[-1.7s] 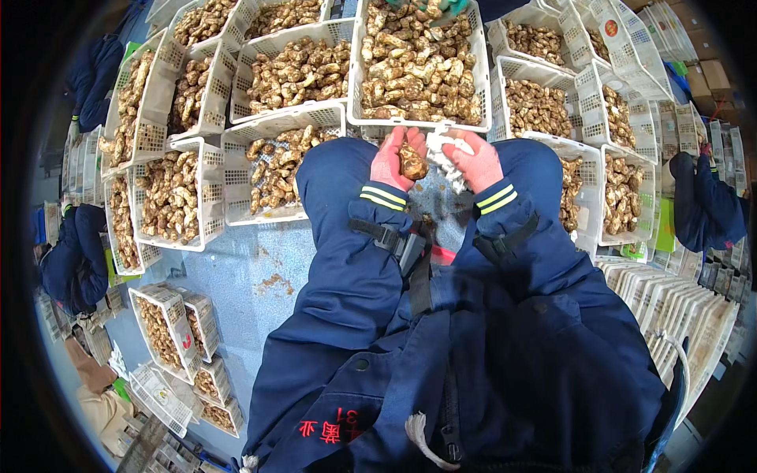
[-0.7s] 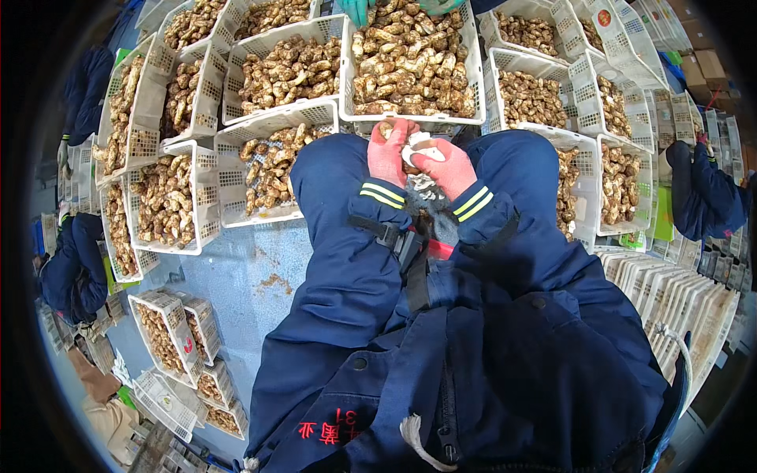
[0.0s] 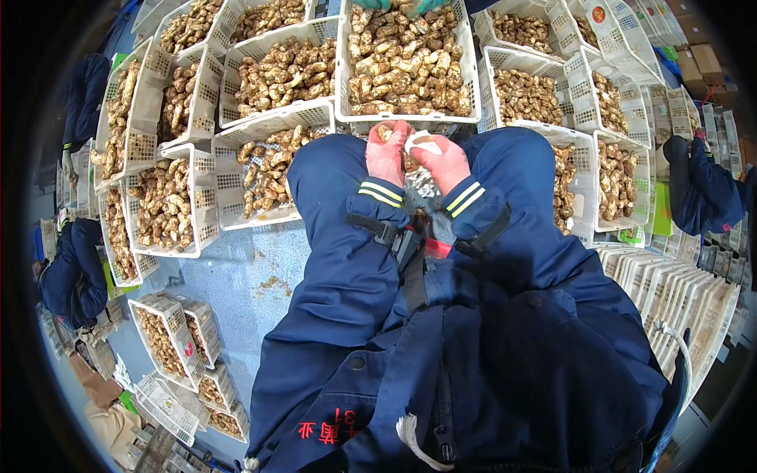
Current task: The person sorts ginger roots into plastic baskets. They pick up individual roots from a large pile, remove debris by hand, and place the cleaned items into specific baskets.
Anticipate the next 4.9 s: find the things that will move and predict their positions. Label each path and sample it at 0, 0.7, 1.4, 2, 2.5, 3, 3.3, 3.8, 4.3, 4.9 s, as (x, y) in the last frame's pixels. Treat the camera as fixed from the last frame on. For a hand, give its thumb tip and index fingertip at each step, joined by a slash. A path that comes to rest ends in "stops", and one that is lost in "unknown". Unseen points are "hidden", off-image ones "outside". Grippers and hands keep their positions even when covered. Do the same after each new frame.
crumpled white cloth: (420, 157) (439, 155) (428, 164) (430, 165) (424, 162) (417, 153) (407, 147) (406, 145) (412, 143) (430, 157)
stubby brown mushroom: (400, 147) (404, 154) (409, 156) (409, 153) (400, 155) (402, 156) (399, 161) (399, 158) (399, 157) (411, 157)
left hand: (402, 124)/(399, 125) (382, 125)/(398, 124) (393, 129)/(414, 123) (393, 128)/(416, 122) (414, 158)/(402, 139) (415, 165)/(403, 139) (408, 151)/(411, 137) (391, 141)/(410, 133) (405, 153)/(411, 140) (398, 137)/(410, 133)
right hand: (414, 156)/(419, 148) (452, 134)/(439, 127) (425, 146)/(420, 138) (424, 143)/(417, 135) (428, 139)/(417, 130) (415, 138)/(409, 131) (412, 151)/(408, 133) (409, 155)/(404, 135) (412, 153)/(408, 133) (425, 144)/(419, 129)

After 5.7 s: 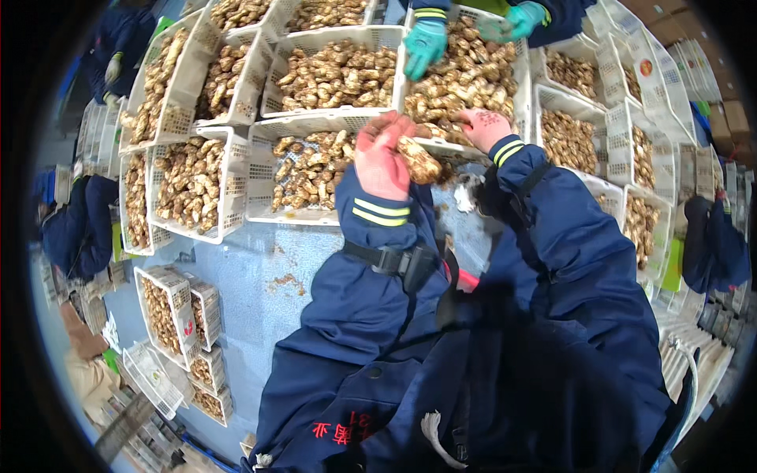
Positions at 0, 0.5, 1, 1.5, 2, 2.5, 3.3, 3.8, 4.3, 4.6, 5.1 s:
dark-capped mushroom: hidden hidden hidden (450, 126) (416, 125) (426, 128) (486, 136) (484, 143) hidden hidden hidden
left hand: (392, 135)/(389, 119) (367, 90)/(385, 84) (422, 141)/(438, 142) (456, 146)/(441, 128) (442, 129)/(424, 110) (446, 138)/(433, 117) (432, 136)/(443, 131) (432, 143)/(438, 139) (425, 132)/(435, 132) (429, 133)/(441, 134) (416, 133)/(427, 137)
right hand: (460, 128)/(457, 122) (442, 132)/(450, 138) (455, 124)/(461, 128) (462, 127)/(462, 107) (479, 145)/(475, 140) (458, 150)/(456, 131) (494, 146)/(465, 126) (470, 156)/(460, 133) (623, 177)/(601, 142) (527, 143)/(507, 131) (460, 151)/(445, 141)

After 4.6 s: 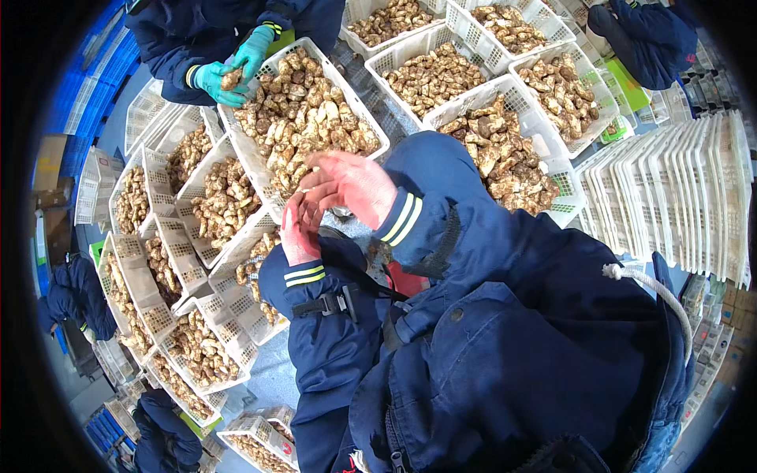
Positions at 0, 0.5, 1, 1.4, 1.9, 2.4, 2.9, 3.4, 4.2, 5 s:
thick-stemmed mushroom: hidden hidden hidden hidden hidden (316, 188) (306, 175) (315, 196) (285, 209) (342, 125)
left hand: (289, 202)/(303, 190) (286, 207)/(297, 201) (283, 218)/(297, 212) (283, 211)/(295, 199) (316, 206)/(327, 202) (311, 215)/(321, 208) (323, 201)/(309, 193) (323, 207)/(322, 196) (293, 218)/(292, 213) (306, 208)/(308, 201)
right hand: (328, 160)/(311, 165) (305, 205)/(293, 206) (301, 204)/(291, 206) (337, 152)/(312, 155) (326, 77)/(307, 81) (329, 183)/(325, 170) (308, 153)/(300, 157) (324, 147)/(318, 148) (307, 187)/(298, 178) (365, 110)/(351, 102)

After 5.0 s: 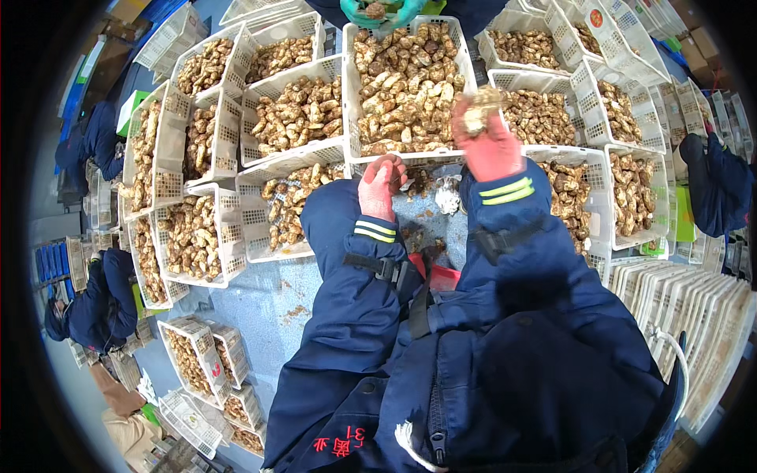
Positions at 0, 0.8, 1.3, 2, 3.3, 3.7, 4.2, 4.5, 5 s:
round-capped brown mushroom: hidden hidden hidden hidden (364, 150) (372, 152) (371, 154) (393, 143) (402, 146)
left hand: (389, 161)/(392, 156) (403, 174)/(408, 167) (399, 168)/(405, 160) (403, 175)/(410, 166) (382, 151)/(377, 142) (387, 156)/(379, 147) (383, 155)/(380, 148) (372, 152)/(391, 151) (377, 154)/(382, 150)
right hand: (505, 112)/(493, 97) (390, 128)/(389, 120) (398, 139)/(401, 132) (399, 129)/(386, 118) (410, 138)/(394, 150) (420, 137)/(408, 144) (402, 153)/(395, 149) (407, 151)/(401, 145) (418, 141)/(407, 140)

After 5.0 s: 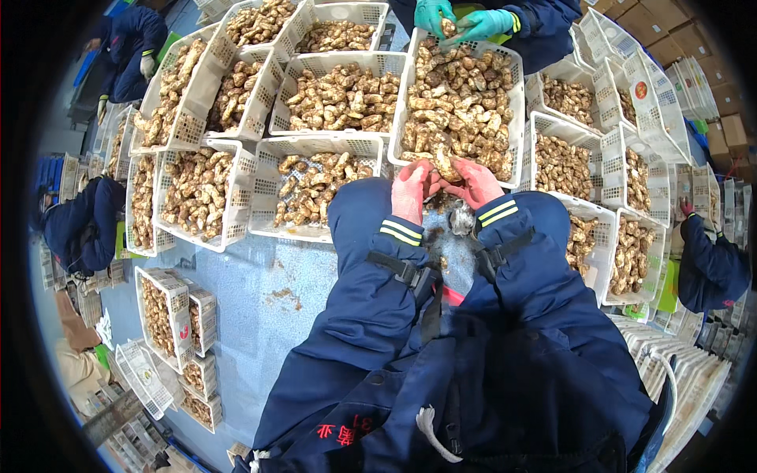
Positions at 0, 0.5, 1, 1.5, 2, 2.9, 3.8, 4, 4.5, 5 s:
round-capped brown mushroom: (445, 163) (456, 177) (433, 180) (449, 170) (451, 166) (505, 142) (538, 401) (542, 437) hidden hidden
left hand: (420, 164)/(424, 161) (427, 167)/(431, 164) (438, 176)/(428, 175) (448, 169)/(437, 159) (442, 180)/(434, 164) (429, 179)/(431, 173) (443, 144)/(443, 144) (449, 147)/(452, 151) (458, 170)/(457, 167) (450, 174)/(443, 177)
right hand: (462, 163)/(450, 159) (472, 162)/(462, 161) (450, 169)/(441, 170) (467, 162)/(458, 160) (459, 162)/(454, 162) (509, 130)/(507, 131) (534, 400)/(534, 398) (536, 428)/(534, 426) (502, 434)/(501, 436) (651, 207)/(643, 187)

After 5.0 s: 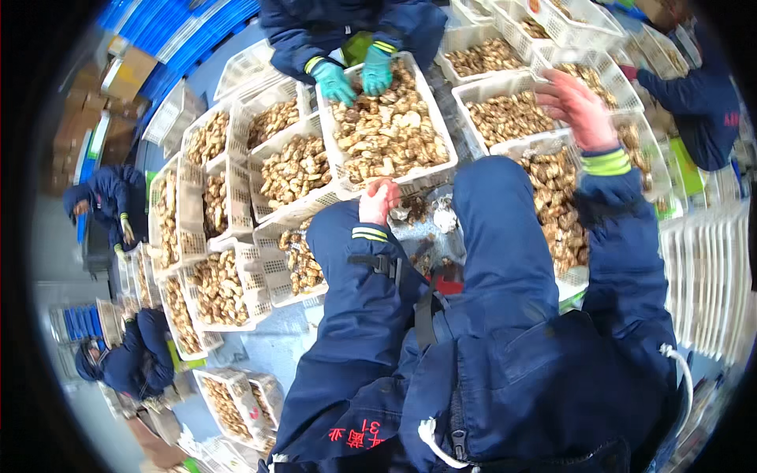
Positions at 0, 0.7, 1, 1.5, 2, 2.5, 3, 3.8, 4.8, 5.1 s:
pale long-stemmed mushroom: hidden (442, 116) (437, 120) (399, 113) (422, 146) (409, 191) (285, 348) (258, 256) (374, 160) (380, 156)
left hand: (408, 181)/(403, 186) (417, 186)/(424, 179) (416, 188)/(422, 183) (401, 176)/(408, 169) (380, 179)/(387, 173) (412, 189)/(422, 186) (265, 356)/(267, 353) (248, 262)/(254, 248) (346, 184)/(367, 174) (363, 190)/(382, 182)
right hand: (580, 99)/(565, 87) (438, 125)/(447, 115) (434, 130)/(446, 116) (406, 120)/(403, 102) (422, 147)/(416, 143) (409, 177)/(402, 176) (418, 170)/(414, 173) (434, 164)/(430, 166) (386, 161)/(377, 145) (388, 147)/(369, 142)

